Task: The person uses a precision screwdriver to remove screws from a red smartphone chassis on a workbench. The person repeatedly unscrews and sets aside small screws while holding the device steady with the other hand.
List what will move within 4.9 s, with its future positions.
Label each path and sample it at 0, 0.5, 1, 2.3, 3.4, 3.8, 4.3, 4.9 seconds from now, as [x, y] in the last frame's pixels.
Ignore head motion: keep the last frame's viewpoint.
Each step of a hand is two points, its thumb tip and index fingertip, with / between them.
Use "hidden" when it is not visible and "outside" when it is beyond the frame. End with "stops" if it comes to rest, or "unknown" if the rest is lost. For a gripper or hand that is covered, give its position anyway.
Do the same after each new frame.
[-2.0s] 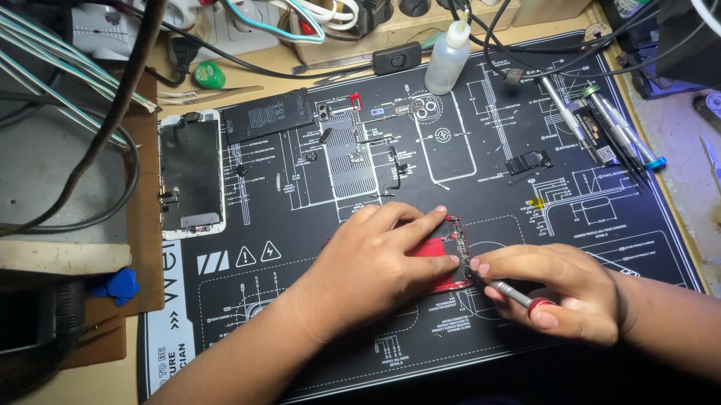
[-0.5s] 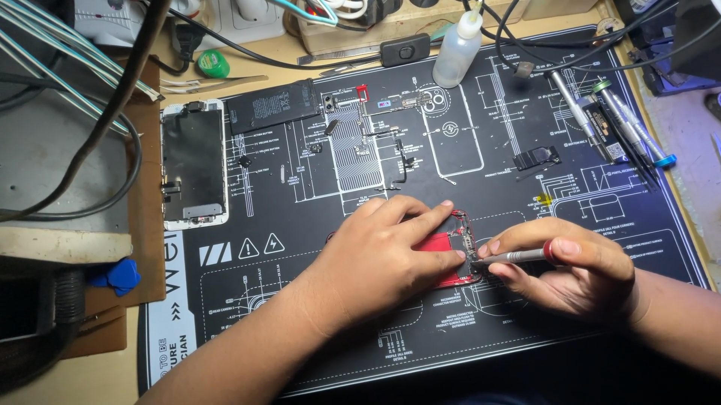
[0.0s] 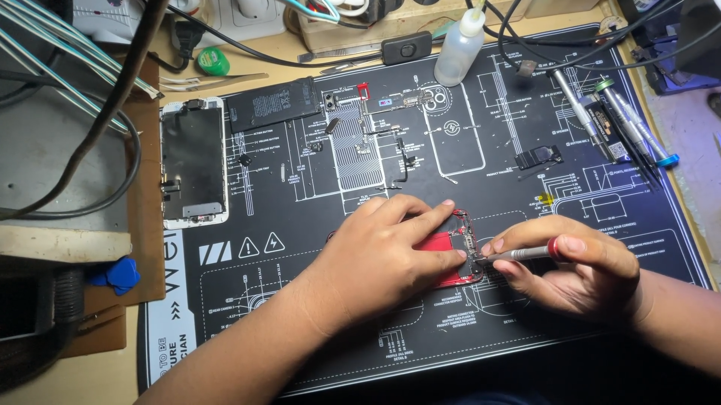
right hand: [503, 268]/[567, 244] [498, 265]/[563, 237] [502, 273]/[552, 250] [507, 265]/[562, 238] [501, 267]/[556, 238] [522, 265]/[562, 249] [494, 272]/[559, 247] [490, 280]/[558, 244]

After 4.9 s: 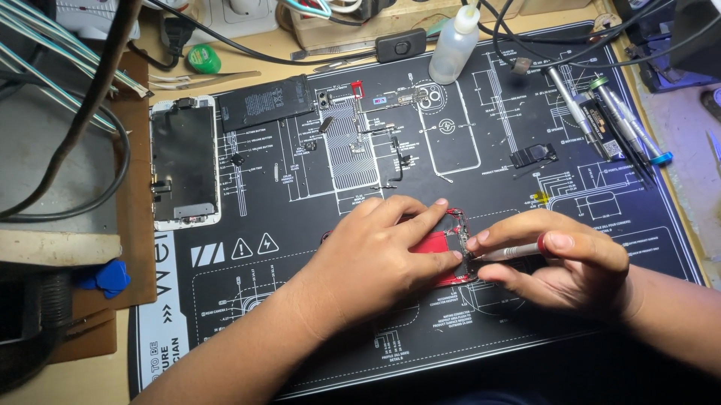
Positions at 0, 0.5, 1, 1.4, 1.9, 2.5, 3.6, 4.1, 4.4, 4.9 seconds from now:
silver precision screwdriver with red cap: [510, 252] [513, 246] [530, 243] [662, 160] [677, 156] [644, 184] [588, 235] [530, 265] [527, 269] [514, 283]
right hand: [486, 279]/[554, 243] [501, 260]/[558, 235] [511, 260]/[579, 231] [612, 165]/[642, 147] [624, 146]/[647, 146] [606, 160]/[599, 161] [541, 261]/[689, 200] [550, 263]/[501, 264] [550, 266]/[500, 265] [493, 297]/[537, 282]

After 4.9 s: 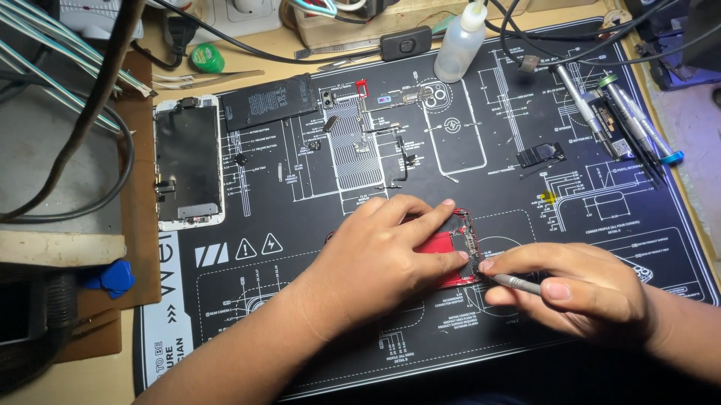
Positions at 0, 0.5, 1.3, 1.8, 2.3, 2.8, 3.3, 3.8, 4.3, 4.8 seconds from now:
silver precision screwdriver with red cap: [522, 285] [524, 286] [526, 277] [530, 263] [552, 256] [531, 268] [526, 264] [524, 268] [524, 264] [540, 259]
right hand: [500, 298]/[546, 284] [529, 296]/[567, 298] [510, 300]/[566, 273] [515, 273]/[577, 255] [528, 273]/[601, 242] [509, 282]/[577, 261] [503, 275]/[566, 259] [501, 281]/[560, 258] [500, 279]/[553, 245] [512, 273]/[587, 225]

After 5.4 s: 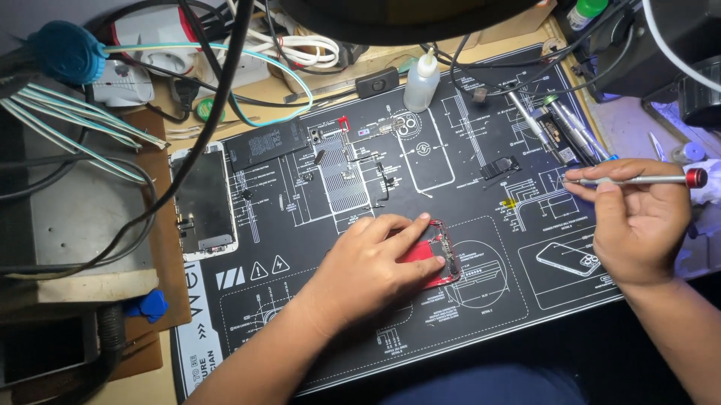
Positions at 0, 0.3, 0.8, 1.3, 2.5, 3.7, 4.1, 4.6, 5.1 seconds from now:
silver precision screwdriver with red cap: [636, 180] [645, 173] [631, 176] [597, 197] [532, 316] [538, 323] [537, 318] [541, 317] [542, 310]
red smartphone chassis: [417, 253] [417, 253] [417, 253] [417, 253] [420, 259] [429, 265] [425, 265] [425, 263] [339, 264]
left hand: [428, 269]/[438, 264] [428, 267]/[439, 263] [427, 268]/[441, 264] [427, 268]/[441, 264] [437, 272]/[449, 266] [439, 269]/[447, 259] [452, 264]/[452, 257] [456, 260]/[449, 255] [450, 249]/[448, 262]
right hand: [603, 178]/[617, 172] [608, 173]/[626, 165] [598, 178]/[605, 171] [574, 192]/[563, 176] [508, 314]/[486, 293] [508, 324]/[485, 293] [505, 314]/[482, 285] [509, 302]/[485, 288] [510, 298]/[485, 282]

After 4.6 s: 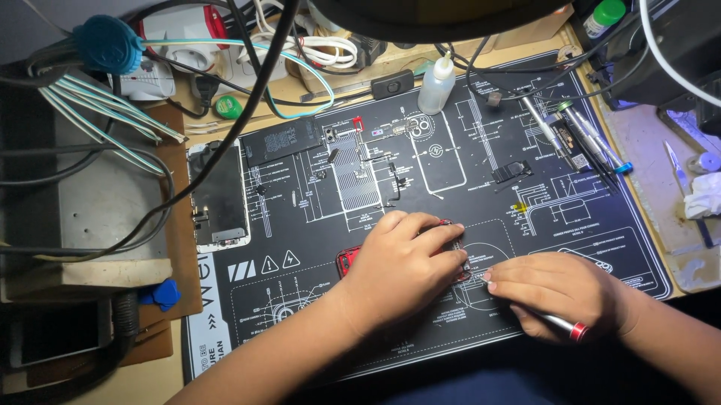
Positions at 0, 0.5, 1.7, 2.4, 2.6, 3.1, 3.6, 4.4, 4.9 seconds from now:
silver precision screwdriver with red cap: [549, 318] [550, 312] [630, 312] [680, 292] [673, 284] [517, 248] [476, 257] [458, 259] [461, 258]
red smartphone chassis: [434, 261] [349, 259] [431, 273] [431, 273] [431, 273] [415, 273] [417, 273] [427, 277] [430, 276]
left hand: [464, 260]/[457, 255] [459, 248]/[456, 261] [546, 152]/[538, 156] [558, 155]/[542, 146] [531, 157]/[520, 157] [413, 248]/[398, 232] [439, 259]/[433, 250] [437, 255]/[443, 239] [436, 251]/[442, 238]
right hand: [516, 303]/[493, 288] [517, 299]/[493, 282] [625, 319]/[603, 290] [682, 299]/[658, 259] [667, 285]/[655, 255] [491, 265]/[492, 268] [469, 272]/[473, 264] [471, 266]/[482, 259] [469, 268]/[480, 260]

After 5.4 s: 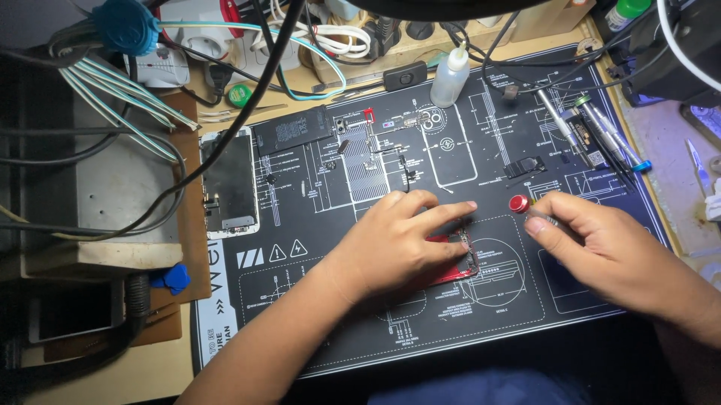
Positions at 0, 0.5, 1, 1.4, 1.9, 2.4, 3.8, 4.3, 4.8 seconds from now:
silver precision screwdriver with red cap: [536, 213] [541, 224] [557, 271] [518, 299] [542, 292] [621, 235] hidden [528, 174] [507, 196]
red smartphone chassis: [444, 268] [451, 265] [444, 264] [441, 267] [435, 270] [435, 270] [427, 261] [422, 251] [414, 245]
small dark rectangular phone component: hidden hidden hidden [470, 255] [496, 241] [589, 183] hidden hidden hidden
left hand: [458, 249]/[467, 249] [463, 246]/[451, 250] [462, 242]/[461, 243] [457, 232]/[458, 240] [463, 238]/[482, 224] [458, 234]/[467, 213] [436, 264]/[446, 220] [429, 276]/[432, 217] [424, 272]/[425, 214]
right hand: [533, 223]/[537, 243] [540, 223]/[520, 227] [544, 279]/[528, 260] [478, 266]/[482, 254] [511, 259]/[513, 250] [607, 199]/[608, 206] unknown

